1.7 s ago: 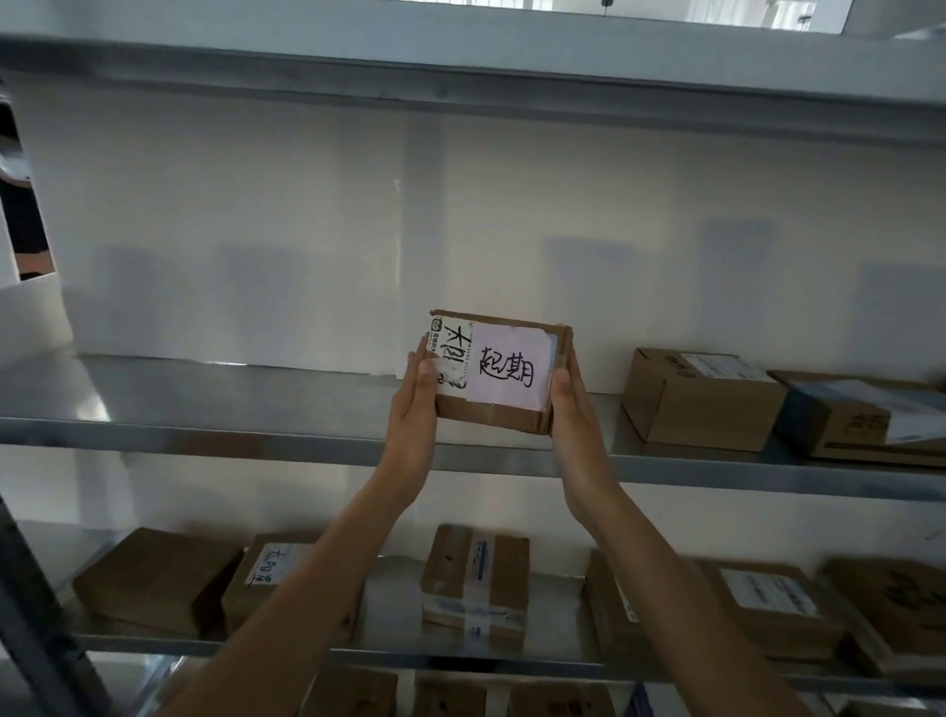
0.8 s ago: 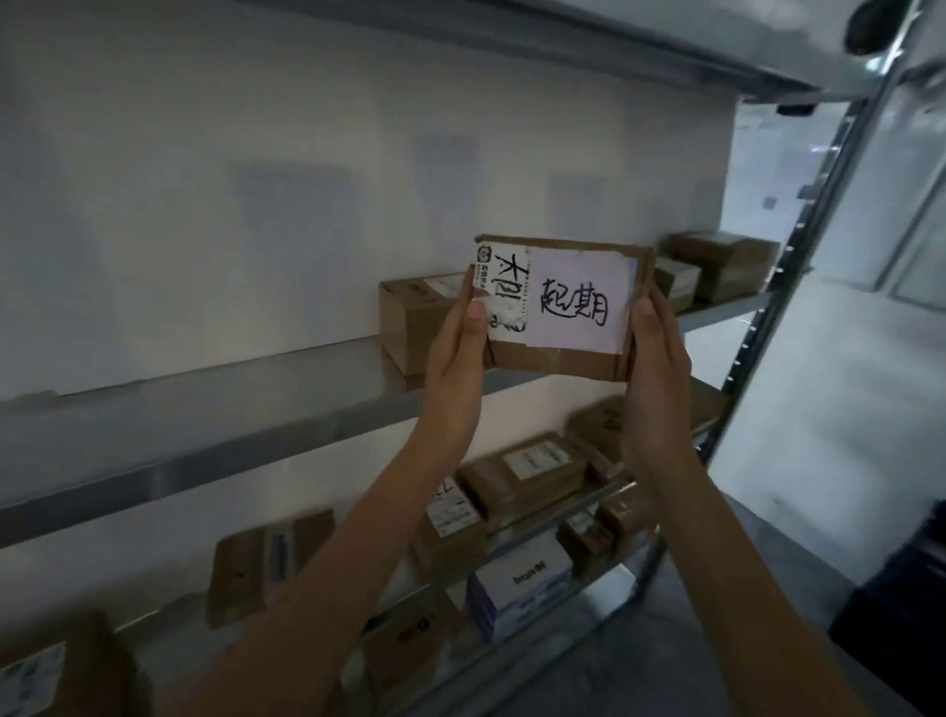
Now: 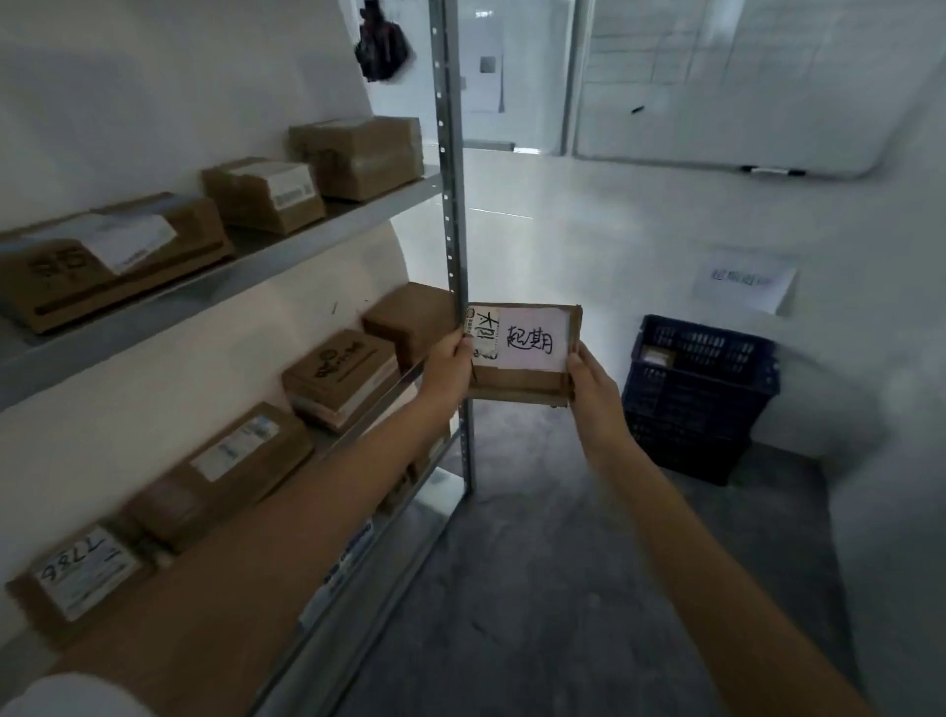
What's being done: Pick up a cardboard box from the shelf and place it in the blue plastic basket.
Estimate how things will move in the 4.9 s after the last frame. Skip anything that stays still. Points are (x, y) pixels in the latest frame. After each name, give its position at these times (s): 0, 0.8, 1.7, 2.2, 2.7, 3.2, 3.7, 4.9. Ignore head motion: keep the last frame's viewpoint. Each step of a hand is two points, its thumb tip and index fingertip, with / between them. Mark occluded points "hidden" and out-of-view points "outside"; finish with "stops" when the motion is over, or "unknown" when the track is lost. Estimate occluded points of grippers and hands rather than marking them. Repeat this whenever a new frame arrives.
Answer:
small cardboard box with pale pink handwritten note: (522, 352) (679, 292) (713, 319) (692, 335) (677, 368) (668, 379) (656, 388) (667, 351)
left hand: (467, 339)/(481, 333) (641, 279)/(654, 283) (688, 308)/(691, 311) (672, 326)/(673, 330) (663, 356)/(658, 358) (655, 365)/(652, 369) (643, 374)/(639, 379) (658, 345)/(656, 347)
right hand: (572, 355)/(557, 337) (708, 301)/(706, 296) (727, 315)/(732, 320) (705, 326)/(710, 331) (690, 359)/(693, 365) (680, 372)/(682, 379) (672, 379)/(672, 389) (680, 330)/(683, 328)

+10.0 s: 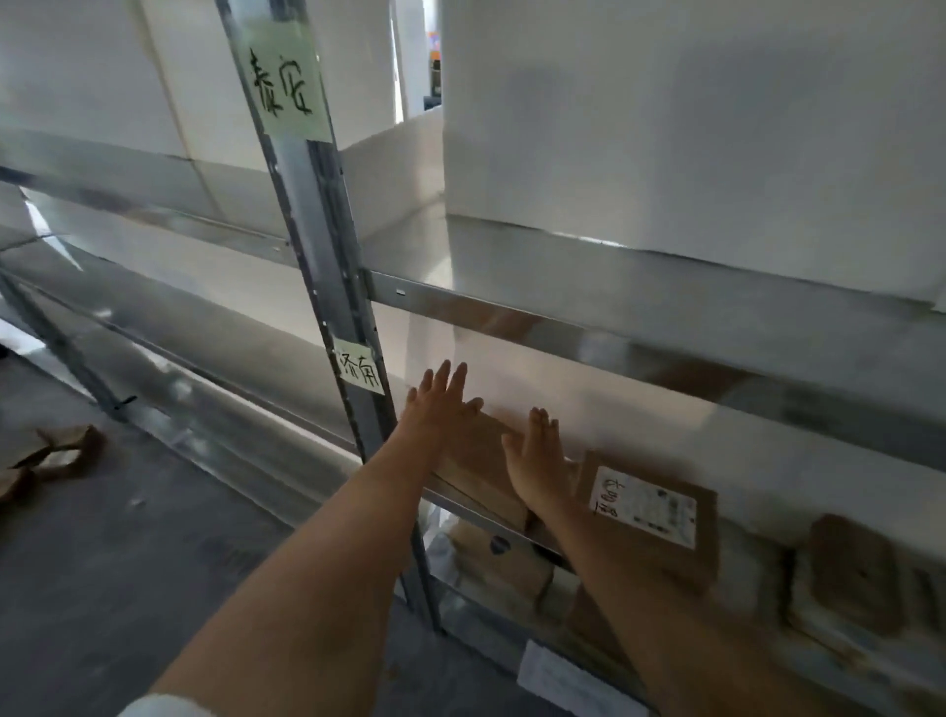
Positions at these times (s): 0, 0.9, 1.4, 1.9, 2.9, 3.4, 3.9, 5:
oblong cardboard box with white handwritten note: (480, 461) (514, 425) (498, 430) (517, 426) (635, 499) outside hidden hidden
left hand: (479, 398)/(461, 361) (435, 381)/(452, 385) (427, 386)/(441, 391) (455, 367)/(442, 353) (597, 454)/(606, 435) outside outside unknown
right hand: (506, 431)/(536, 406) (548, 444)/(586, 447) (547, 436)/(558, 435) (543, 456)/(584, 451) (673, 522)/(705, 509) outside unknown

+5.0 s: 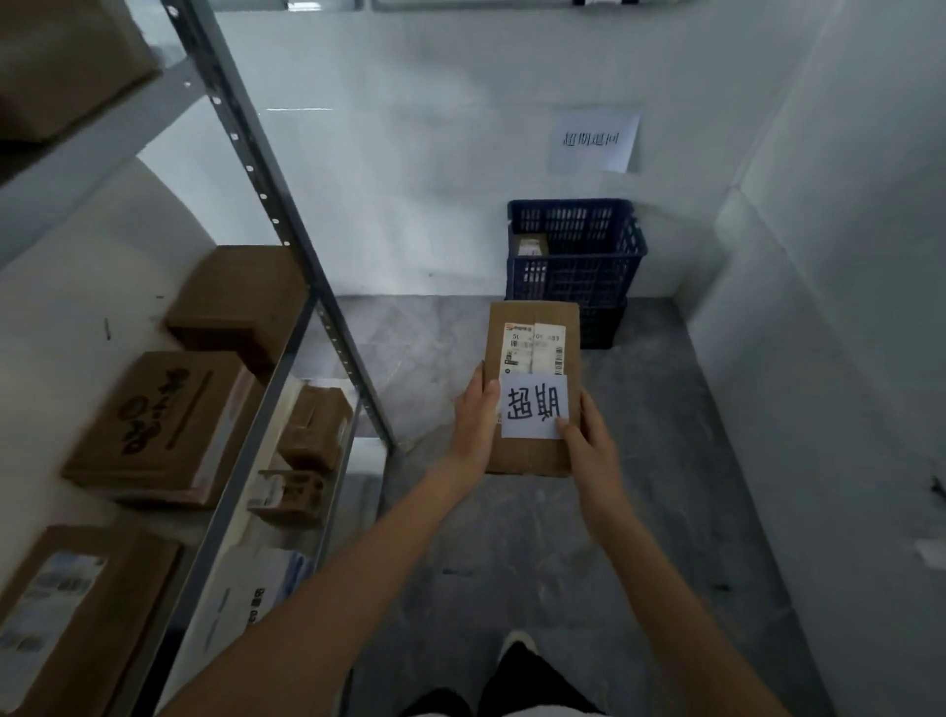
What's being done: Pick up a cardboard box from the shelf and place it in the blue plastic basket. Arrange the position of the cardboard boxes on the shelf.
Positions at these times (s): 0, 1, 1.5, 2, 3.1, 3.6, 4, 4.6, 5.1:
oblong cardboard box with white handwritten note: (532, 387) (595, 204) (601, 198) (589, 203) (563, 281) (562, 287) (562, 287) hidden hidden
left hand: (497, 380)/(509, 364) (580, 178)/(583, 182) (593, 180)/(592, 180) (578, 189)/(573, 188) (549, 271)/(546, 267) (548, 229)/(543, 232) (540, 147)/(523, 144) (426, 113)/(391, 93) (376, 210)/(326, 200)
right hand: (561, 415)/(569, 384) (612, 201)/(620, 195) (623, 186)/(623, 183) (605, 193)/(607, 191) (577, 280)/(578, 278) (566, 225)/(565, 220) (538, 139)/(531, 130) (411, 100)/(386, 77) (350, 194)/(296, 174)

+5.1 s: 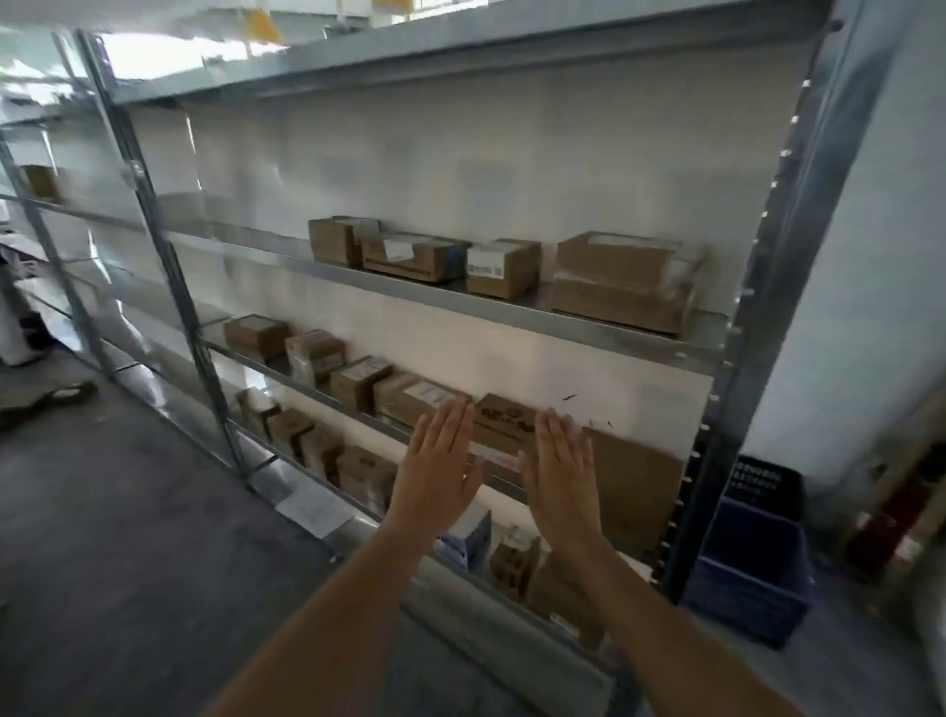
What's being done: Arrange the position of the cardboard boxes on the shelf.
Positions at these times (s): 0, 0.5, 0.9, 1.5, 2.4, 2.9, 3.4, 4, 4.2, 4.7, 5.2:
cardboard box with characters written on its shipping label: (256, 336) (256, 336) (256, 336) (256, 336) (257, 332) (256, 333) (243, 320) (258, 336) stops
taped cardboard box with blue-cornered label: (315, 355) (315, 355) (315, 355) (315, 355) (315, 355) (315, 355) (315, 355) (315, 355) (315, 355) (314, 352) (292, 337)
left hand: (482, 452)/(468, 403) (385, 356)/(372, 329) (294, 318)/(281, 294) (227, 303)/(214, 285) (240, 318)/(243, 327) (238, 320)/(246, 325) (217, 305)/(229, 305) (229, 316)/(240, 322) (231, 317)/(239, 320) (288, 330)/(293, 336) (268, 315)/(279, 323)
right hand: (524, 447)/(544, 409) (421, 360)/(427, 336) (322, 321)/(330, 304) (258, 303)/(269, 291) (260, 326)/(272, 327) (257, 321)/(265, 322) (236, 310)/(251, 309) (254, 323)/(268, 327) (253, 325)/(271, 330) (310, 344)/(331, 356) (296, 328)/(308, 337)

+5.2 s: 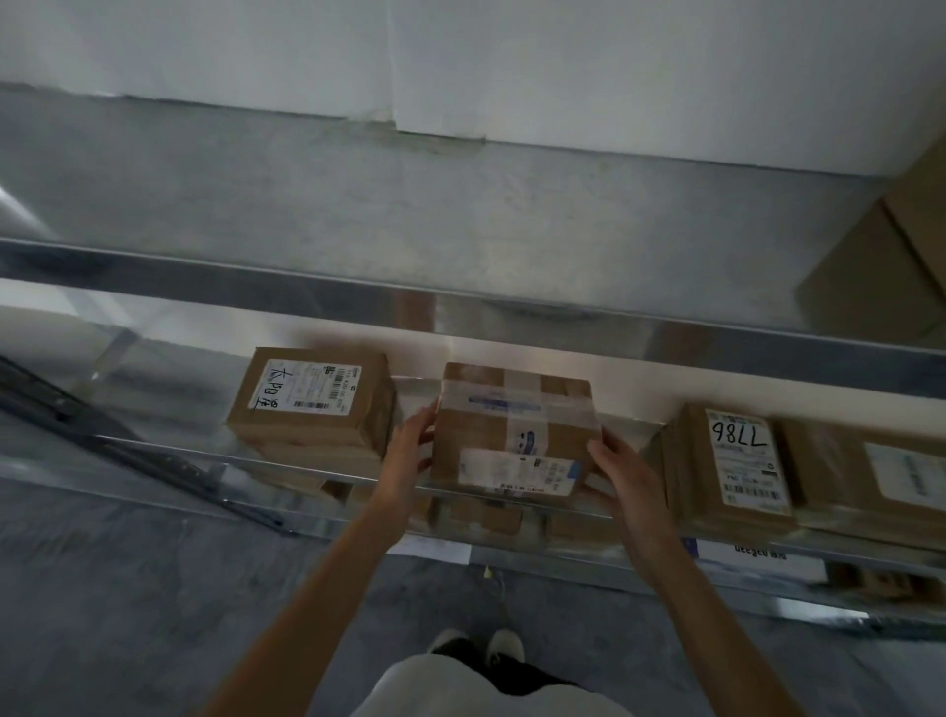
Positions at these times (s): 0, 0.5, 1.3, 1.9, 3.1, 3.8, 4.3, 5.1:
small cardboard box marked 7786: (732, 470) (732, 470) (732, 470) (703, 457) (672, 468) (672, 468) (672, 468) hidden
long flat cardboard box with barcode label: (875, 480) (875, 480) (875, 480) (875, 480) (875, 480) (875, 501) (903, 496) outside
left hand: (425, 405)/(452, 404) (456, 440)/(454, 418) (465, 427)/(448, 382) (678, 493)/(703, 499) (716, 475)/(677, 431) (827, 530)/(808, 494) (845, 490)/(817, 477) outside
right hand: (590, 443)/(579, 428) (568, 431)/(562, 431) (605, 435)/(623, 419) (758, 508)/(758, 489) (809, 520)/(823, 496) outside outside outside

